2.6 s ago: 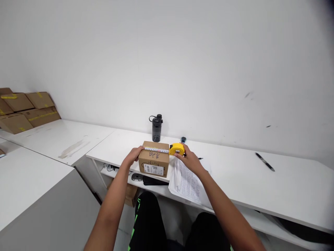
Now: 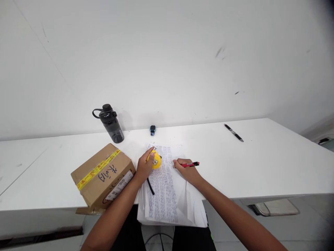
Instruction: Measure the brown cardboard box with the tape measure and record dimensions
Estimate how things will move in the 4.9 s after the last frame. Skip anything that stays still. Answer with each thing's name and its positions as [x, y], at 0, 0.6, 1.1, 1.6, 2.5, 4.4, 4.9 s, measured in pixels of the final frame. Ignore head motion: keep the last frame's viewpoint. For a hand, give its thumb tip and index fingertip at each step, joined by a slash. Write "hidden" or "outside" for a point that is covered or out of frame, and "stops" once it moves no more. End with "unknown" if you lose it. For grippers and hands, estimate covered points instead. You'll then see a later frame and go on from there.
small brown cardboard box with yellow tape: [104, 177] [104, 177] [104, 177] [104, 177] [104, 177] [106, 178] [112, 179]
yellow tape measure: [156, 160] [156, 160] [156, 160] [156, 161] [160, 166] hidden hidden
red and black pen: hidden [189, 165] [190, 164] [190, 165] hidden [167, 150] [167, 150]
left hand: [153, 153]/[154, 148] [153, 152]/[154, 147] [153, 153]/[154, 147] [153, 153]/[155, 148] [158, 161]/[158, 152] [102, 211]/[105, 167] [112, 206]/[118, 166]

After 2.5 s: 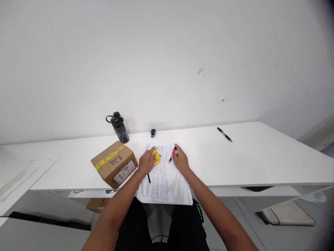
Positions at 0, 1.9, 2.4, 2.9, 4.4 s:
small brown cardboard box with yellow tape: [114, 165] [115, 165] [119, 166] [119, 176] [123, 174]
yellow tape measure: [156, 158] hidden hidden outside [143, 162]
left hand: [154, 154]/[155, 147] [112, 184]/[115, 155] [119, 182]/[124, 155] [125, 192]/[124, 162] [107, 164]/[106, 167]

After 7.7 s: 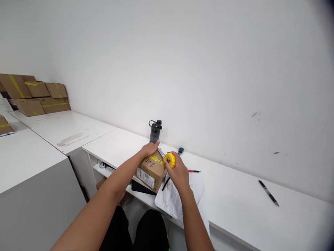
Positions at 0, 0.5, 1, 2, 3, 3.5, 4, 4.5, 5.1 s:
small brown cardboard box with yellow tape: hidden [149, 165] [143, 160] stops
yellow tape measure: [170, 160] [180, 169] [196, 187] [172, 151] [174, 193] [190, 165] [183, 161] [182, 160] [180, 159]
red and black pen: [192, 171] [192, 171] [192, 171] [192, 171] [192, 171] [192, 171] [192, 168] [231, 168] [207, 187]
right hand: [167, 160]/[170, 151] [180, 168]/[193, 162] [194, 186]/[203, 172] [172, 155]/[171, 145] [173, 191]/[179, 183] [205, 173]/[203, 167] [201, 170]/[199, 168] [223, 174]/[221, 171] [197, 174]/[194, 176]

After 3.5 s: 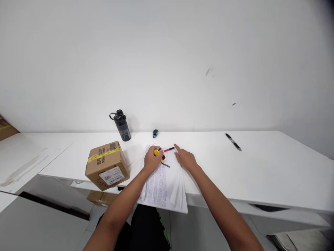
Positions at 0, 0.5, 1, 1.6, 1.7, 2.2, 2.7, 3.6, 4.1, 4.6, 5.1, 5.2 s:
yellow tape measure: [158, 153] [154, 150] [152, 150] [150, 149] [149, 149] [151, 150] [151, 153] [151, 156] [151, 157] [154, 159] stops
red and black pen: [168, 150] [166, 151] [196, 139] [178, 168] [179, 163] [176, 161] stops
left hand: [160, 151]/[160, 151] [156, 147]/[153, 146] unknown
right hand: [176, 153]/[174, 147] [174, 151]/[173, 149] [191, 147]/[190, 145] [167, 159]/[166, 161] [165, 159]/[166, 165] stops

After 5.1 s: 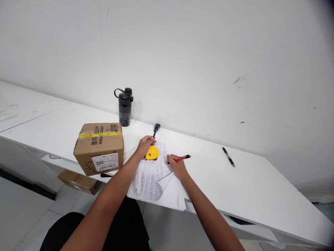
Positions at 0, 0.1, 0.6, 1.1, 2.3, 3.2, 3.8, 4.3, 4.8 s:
yellow tape measure: [152, 153] [152, 153] [152, 153] [152, 153] [152, 152] [161, 172] hidden hidden [95, 128]
red and black pen: [180, 159] [180, 159] [179, 158] [180, 159] [180, 157] [171, 159] [153, 156] stops
left hand: [155, 138]/[155, 139] [154, 137]/[154, 139] [155, 138]/[153, 140] [156, 138]/[150, 139] [158, 139]/[156, 140] [157, 146]/[157, 150] unknown
right hand: [168, 155]/[168, 163] [168, 154]/[168, 163] [168, 155]/[169, 164] [168, 155]/[169, 163] [170, 154]/[172, 163] [176, 158]/[171, 154] unknown

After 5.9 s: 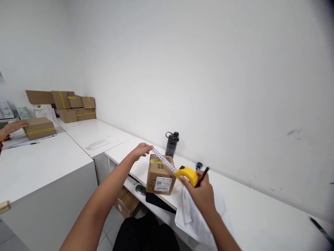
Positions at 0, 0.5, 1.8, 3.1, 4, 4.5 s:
yellow tape measure: [188, 176] [164, 174] [208, 223] [181, 161] [177, 221] outside
left hand: [156, 147]/[151, 150] [163, 154]/[160, 156] unknown
right hand: [180, 177]/[189, 170] [162, 174]/[165, 166] [203, 218]/[210, 216] [184, 165]/[181, 154] unknown

